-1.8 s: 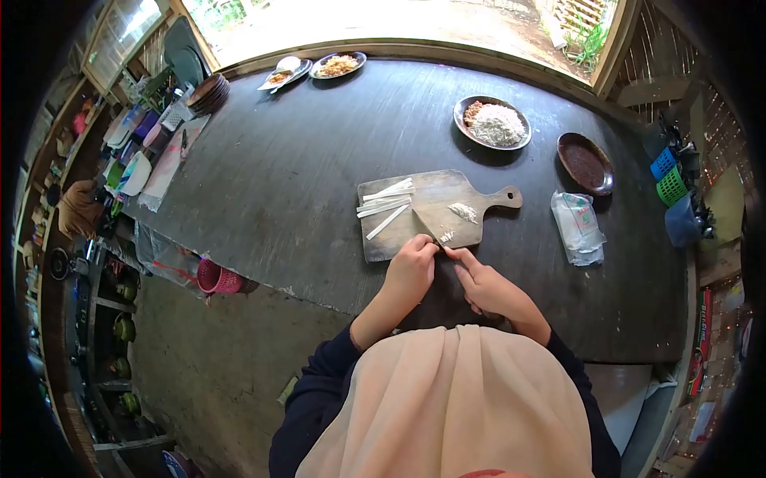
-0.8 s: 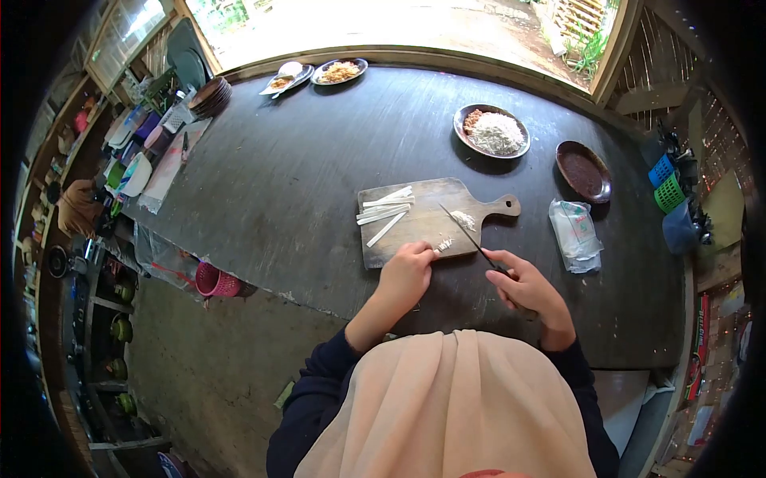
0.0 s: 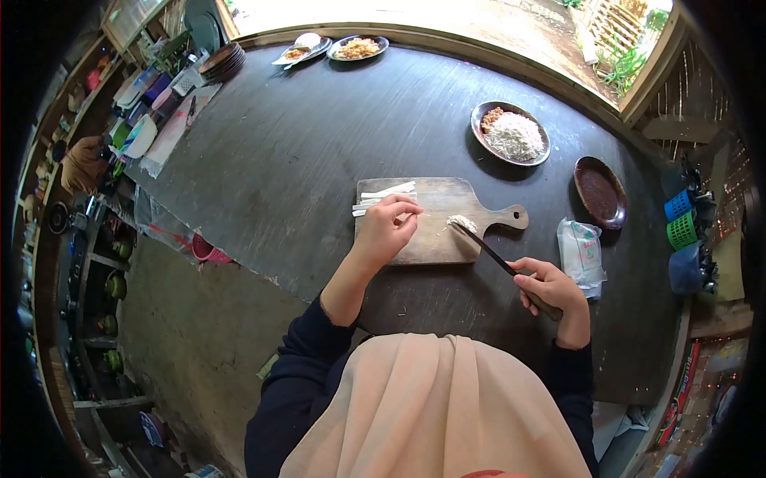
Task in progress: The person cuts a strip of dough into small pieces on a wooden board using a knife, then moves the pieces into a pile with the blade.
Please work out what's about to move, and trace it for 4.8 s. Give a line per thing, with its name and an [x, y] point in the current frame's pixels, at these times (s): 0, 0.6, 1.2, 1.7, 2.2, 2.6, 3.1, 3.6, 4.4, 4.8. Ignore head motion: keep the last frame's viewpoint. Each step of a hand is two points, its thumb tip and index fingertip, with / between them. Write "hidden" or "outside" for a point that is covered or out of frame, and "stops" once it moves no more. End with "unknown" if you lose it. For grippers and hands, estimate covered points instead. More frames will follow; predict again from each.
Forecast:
kitchen knife with dark blade: [503, 264] [488, 275] [495, 269] [496, 271] [493, 275] [472, 271] [460, 265] [456, 267] [450, 268] [449, 266]
short strip of white dough: [413, 214] [430, 223] [429, 234] [435, 242] [438, 243] [441, 246] [444, 251] [439, 256] stops
left hand: [413, 215]/[419, 209] [424, 225]/[430, 220] [425, 236]/[431, 232] [427, 250]/[434, 246] [431, 254]/[437, 250] [431, 259]/[439, 253] [436, 266]/[443, 259] [428, 270]/[437, 263] stops
right hand: [514, 282]/[503, 273] [500, 286]/[488, 280] [510, 284]/[497, 275] [510, 284]/[498, 277] [505, 287]/[493, 282] [482, 292]/[471, 275] [469, 291]/[462, 272] [461, 292]/[458, 269] [455, 289]/[450, 274] [454, 287]/[449, 274]

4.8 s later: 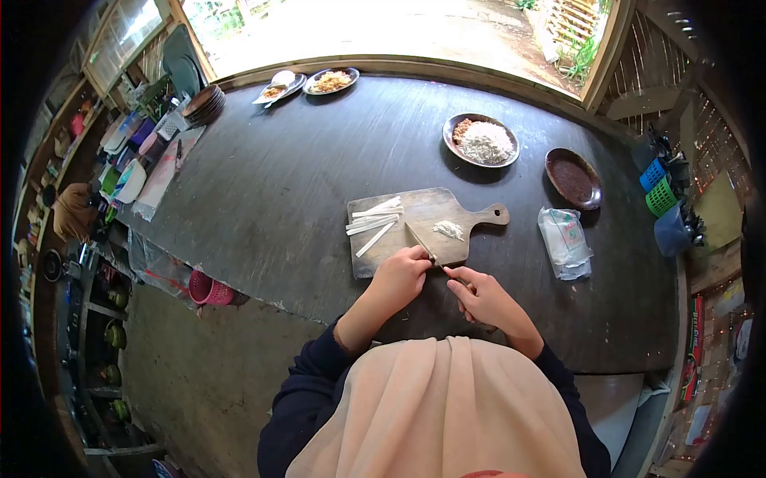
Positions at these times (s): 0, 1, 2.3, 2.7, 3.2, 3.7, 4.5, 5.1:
kitchen knife with dark blade: [442, 266] [441, 265] [439, 265] [440, 266] [440, 266] [439, 265] [455, 289] [451, 280]
right hand: [449, 284]/[443, 274] [447, 282]/[444, 272] [446, 282]/[443, 273] [447, 283]/[443, 273] [446, 282]/[443, 272] [445, 281]/[441, 272] [470, 313]/[460, 292] [466, 303]/[454, 285]

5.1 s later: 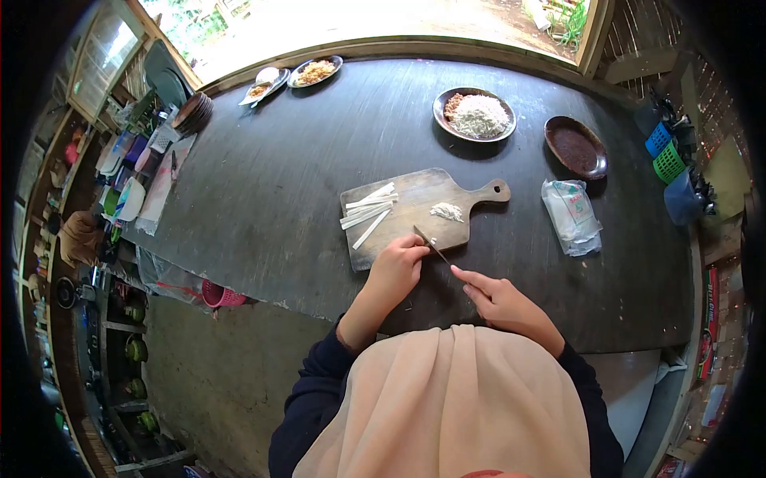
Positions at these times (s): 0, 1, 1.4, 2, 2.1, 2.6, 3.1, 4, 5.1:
kitchen knife with dark blade: [451, 266] [446, 261] [446, 263] [442, 259] [445, 262] [443, 259] [442, 260] [439, 256] [437, 257]
right hand: [469, 290]/[455, 271] [463, 287]/[451, 264] [461, 285]/[451, 264] [457, 282]/[446, 262] [459, 284]/[449, 262] [459, 280]/[448, 260] [458, 284]/[447, 262] [456, 280]/[444, 259] [453, 281]/[442, 258]

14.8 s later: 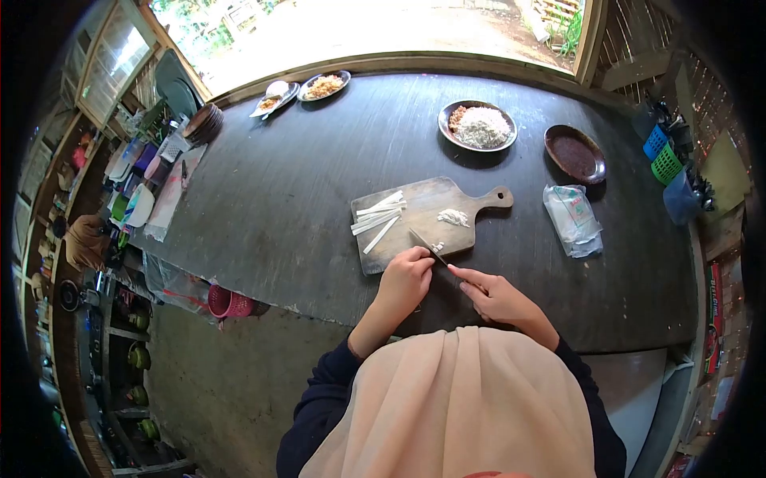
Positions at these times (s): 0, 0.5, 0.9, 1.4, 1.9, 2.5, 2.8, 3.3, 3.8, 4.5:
kitchen knife with dark blade: [448, 265] [456, 251] [478, 244] [474, 261] [483, 251] [482, 254] [481, 261] [483, 252] [483, 251] [461, 255]
short strip of white dough: [432, 257] hidden hidden hidden hidden hidden hidden [433, 241] stops
left hand: [429, 270]/[431, 262] [428, 261]/[433, 259] [428, 253]/[433, 252] [419, 248]/[420, 244] [424, 252]/[431, 245] stops
right hand: [464, 286]/[452, 268] [471, 268]/[456, 253] [489, 254]/[473, 241] [485, 268]/[468, 258] [495, 258]/[479, 244] [496, 263]/[479, 248] [495, 266]/[476, 251] [496, 263]/[479, 247] [499, 261]/[482, 245] [484, 283]/[467, 258]

